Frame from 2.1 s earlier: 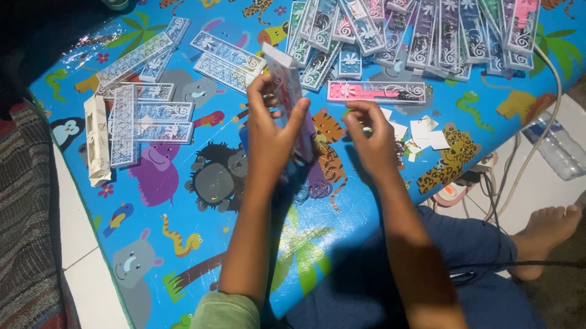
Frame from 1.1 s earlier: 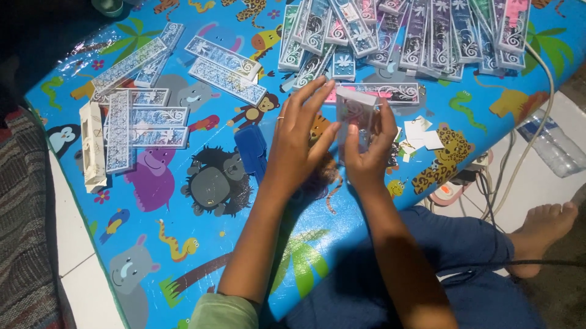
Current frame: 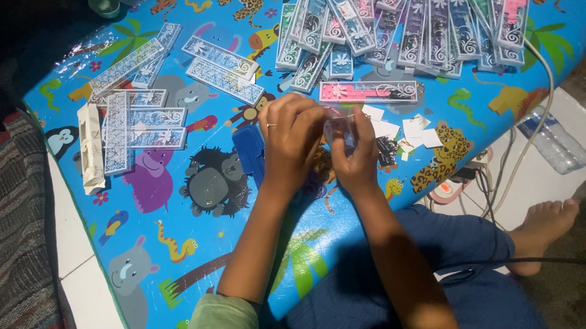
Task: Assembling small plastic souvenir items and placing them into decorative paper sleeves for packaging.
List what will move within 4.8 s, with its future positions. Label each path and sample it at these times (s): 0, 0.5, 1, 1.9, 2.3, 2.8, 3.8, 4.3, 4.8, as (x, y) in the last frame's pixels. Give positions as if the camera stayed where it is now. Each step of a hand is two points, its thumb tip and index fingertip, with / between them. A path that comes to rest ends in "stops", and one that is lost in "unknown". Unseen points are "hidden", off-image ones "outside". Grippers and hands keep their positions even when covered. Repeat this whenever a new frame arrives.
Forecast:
clear decorative sleeve box with pink souvenir: (340, 131) (339, 129) (343, 129) (345, 129) (345, 128) (348, 129) (352, 132) stops
left hand: (327, 116)/(332, 108) (329, 115)/(332, 112) (335, 121)/(338, 120) (341, 126)/(341, 114) (341, 129)/(343, 110) (342, 130)/(342, 120) (354, 141)/(356, 123) (359, 144)/(356, 123) (335, 124)/(339, 115)
right hand: (343, 138)/(357, 110) (340, 136)/(352, 111) (341, 135)/(352, 114) (341, 130)/(353, 119) (340, 131)/(356, 121) (338, 130)/(353, 120) (340, 134)/(363, 121) stops

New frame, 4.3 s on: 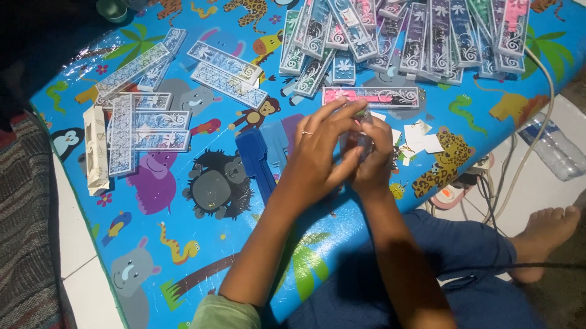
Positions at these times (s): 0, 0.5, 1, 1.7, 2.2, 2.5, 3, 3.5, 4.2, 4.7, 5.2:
left hand: (363, 148)/(361, 127) (340, 128)/(344, 119) (338, 126)/(337, 117) (340, 128)/(343, 123) (350, 133)/(353, 130) (348, 130)/(352, 128) (347, 130)/(350, 125) (352, 131)/(353, 129) (355, 130)/(353, 130) (355, 132)/(355, 132) (356, 137)/(355, 134)
right hand: (345, 143)/(366, 125) (348, 139)/(366, 128) (352, 136)/(368, 127) (353, 135)/(372, 125) (361, 138)/(377, 126) (362, 139)/(377, 122) (360, 138)/(372, 118) (360, 139)/(369, 115) (361, 139)/(371, 114) (361, 140)/(371, 117) (366, 143)/(371, 120)

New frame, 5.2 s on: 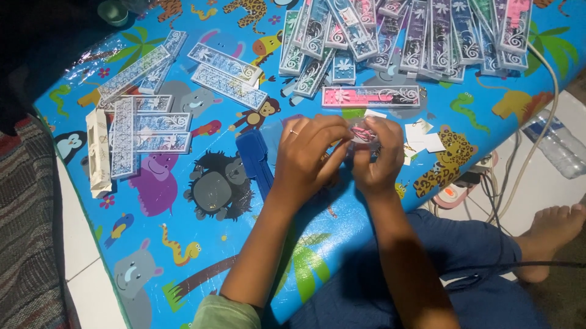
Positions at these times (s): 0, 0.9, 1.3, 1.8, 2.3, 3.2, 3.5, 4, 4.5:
left hand: (351, 137)/(350, 134) (348, 134)/(348, 130) (350, 137)/(350, 131) (352, 136)/(355, 129) (351, 137)/(357, 134) (343, 128)/(341, 119) (343, 128)/(339, 123) (346, 133)/(339, 124) (344, 141)/(343, 129)
right hand: (363, 143)/(367, 120) (372, 137)/(387, 122) (369, 137)/(380, 128) (378, 140)/(382, 127) (376, 141)/(381, 127) (374, 141)/(378, 128) (376, 145)/(377, 130) (377, 139)/(378, 131) (377, 143)/(391, 128)

